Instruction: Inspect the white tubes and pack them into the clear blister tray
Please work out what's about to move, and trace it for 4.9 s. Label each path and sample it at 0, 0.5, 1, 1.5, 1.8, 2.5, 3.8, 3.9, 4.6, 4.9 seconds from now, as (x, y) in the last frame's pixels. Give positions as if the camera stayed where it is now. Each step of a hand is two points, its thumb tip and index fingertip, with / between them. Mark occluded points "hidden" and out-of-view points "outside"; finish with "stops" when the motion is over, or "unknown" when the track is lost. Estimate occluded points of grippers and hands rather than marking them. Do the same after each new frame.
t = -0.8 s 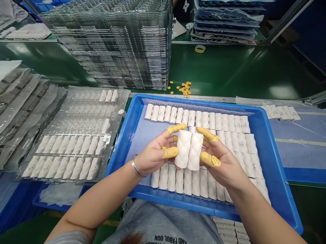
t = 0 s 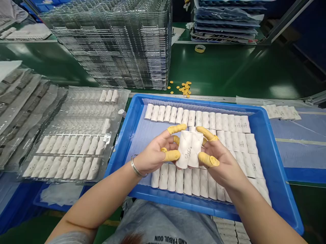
white tube: (184, 149) (187, 152) (187, 150) (175, 148) (122, 116) hidden (92, 126) stops
white tube: (196, 150) (202, 153) (200, 147) (190, 146) (135, 116) (99, 126) stops
white tube: (156, 178) (156, 178) (156, 178) (156, 178) (156, 178) (156, 178) (147, 184) (149, 184) (175, 161) (181, 157)
white tube: (164, 176) (164, 176) (164, 176) (164, 176) (164, 176) (164, 176) (157, 183) (158, 184) (199, 174) hidden
left hand: (183, 155)/(187, 127) (186, 158)/(196, 143) (183, 157)/(194, 146) (198, 167)/(183, 141) (129, 113)/(125, 105) (93, 115)/(89, 113) (155, 170)/(157, 162) (157, 172)/(157, 165) (183, 158)/(179, 133) (185, 160)/(183, 132)
right hand: (199, 151)/(197, 128) (191, 155)/(197, 136) (188, 158)/(194, 138) (187, 150)/(192, 136) unknown

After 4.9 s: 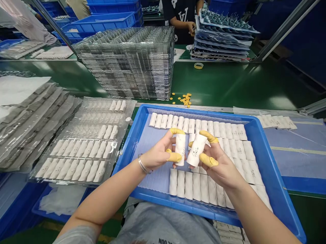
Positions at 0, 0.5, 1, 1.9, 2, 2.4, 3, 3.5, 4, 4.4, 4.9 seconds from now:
white tube: (180, 150) (177, 153) (178, 148) (180, 149) (180, 149) (181, 149) (181, 151) (180, 148) (181, 149) (181, 150) (184, 156)
white tube: (196, 150) (189, 153) (189, 151) (189, 151) (189, 151) (190, 151) (190, 152) (191, 150) (190, 151) (190, 152) (192, 155)
left hand: (185, 160)/(183, 137) (181, 163)/(183, 137) (179, 151)/(183, 133) (179, 155)/(183, 132) (179, 155)/(183, 133) (179, 154)/(184, 132) (180, 158)/(185, 134) (179, 155)/(184, 131) (180, 155)/(184, 131) (181, 160)/(185, 133) (188, 169)/(191, 139)
right hand: (201, 152)/(199, 133) (196, 159)/(193, 137) (197, 153)/(192, 135) (197, 153)/(195, 134) (197, 154)/(194, 135) (199, 152)/(197, 135) (196, 156)/(196, 135) (198, 154)/(196, 134) (197, 153)/(196, 134) (192, 159)/(193, 135) (197, 147)/(192, 143)

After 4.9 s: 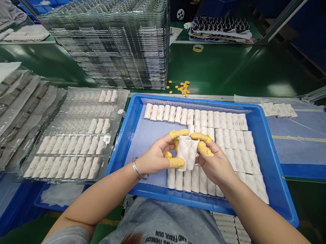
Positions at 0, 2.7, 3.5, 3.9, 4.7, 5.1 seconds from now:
white tube: (183, 153) hidden hidden (79, 126) stops
white tube: (193, 153) (88, 123) (86, 124) (85, 126) stops
left hand: (187, 166)/(190, 132) (87, 116)/(83, 114) (83, 115)/(77, 112) (154, 136)/(154, 123) (88, 117)/(81, 112) (98, 113)/(96, 107)

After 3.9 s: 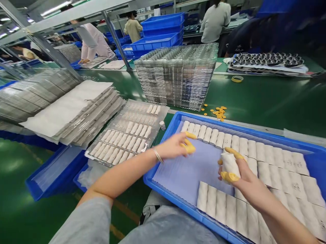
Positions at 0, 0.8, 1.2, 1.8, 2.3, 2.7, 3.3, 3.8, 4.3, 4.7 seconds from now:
white tube: (230, 165) (235, 168) (233, 166) (222, 162) (220, 164) (222, 164) (225, 166) (230, 168) stops
left hand: (195, 152)/(195, 140) (141, 123)/(136, 118) (153, 122)/(152, 117) (241, 171)/(230, 158) (229, 165)/(225, 146) (228, 164)/(228, 149) (230, 174)/(227, 150) (230, 171)/(232, 148) stops
right hand: (222, 166)/(225, 149) (223, 171)/(231, 151) (222, 167)/(230, 151) (229, 175)/(242, 152) (244, 168)/(242, 152) (246, 172)/(240, 153) (244, 174)/(246, 154) (253, 174)/(244, 152) (252, 176)/(241, 153) (253, 175)/(244, 152)

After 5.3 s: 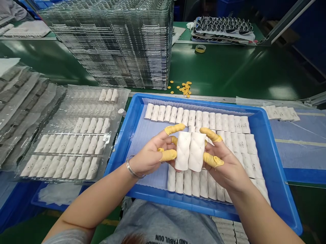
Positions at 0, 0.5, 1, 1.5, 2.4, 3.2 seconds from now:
white tube: (182, 150) (181, 150) (183, 152) (184, 151) (183, 150) (187, 159)
white tube: (197, 152) (195, 152) (196, 153) (196, 153) (195, 152) (202, 157)
left hand: (180, 154)/(185, 126) (182, 158)/(186, 128) (180, 155)/(185, 127) (182, 156)/(185, 127) (181, 153)/(185, 126) (183, 158)/(196, 146)
right hand: (205, 152)/(202, 129) (199, 155)/(199, 130) (205, 153)/(202, 130) (201, 155)/(197, 130) (203, 150)/(200, 129) (188, 163)/(196, 144)

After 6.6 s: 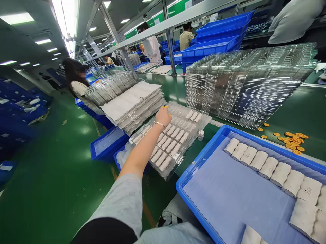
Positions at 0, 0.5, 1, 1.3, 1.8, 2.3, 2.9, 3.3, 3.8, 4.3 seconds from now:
white tube: hidden hidden (317, 243) (312, 237) (295, 217) (311, 231) outside outside stops
left hand: (171, 115)/(167, 109) (185, 123)/(185, 116) outside outside outside/(293, 194) outside/(314, 206) outside outside outside outside

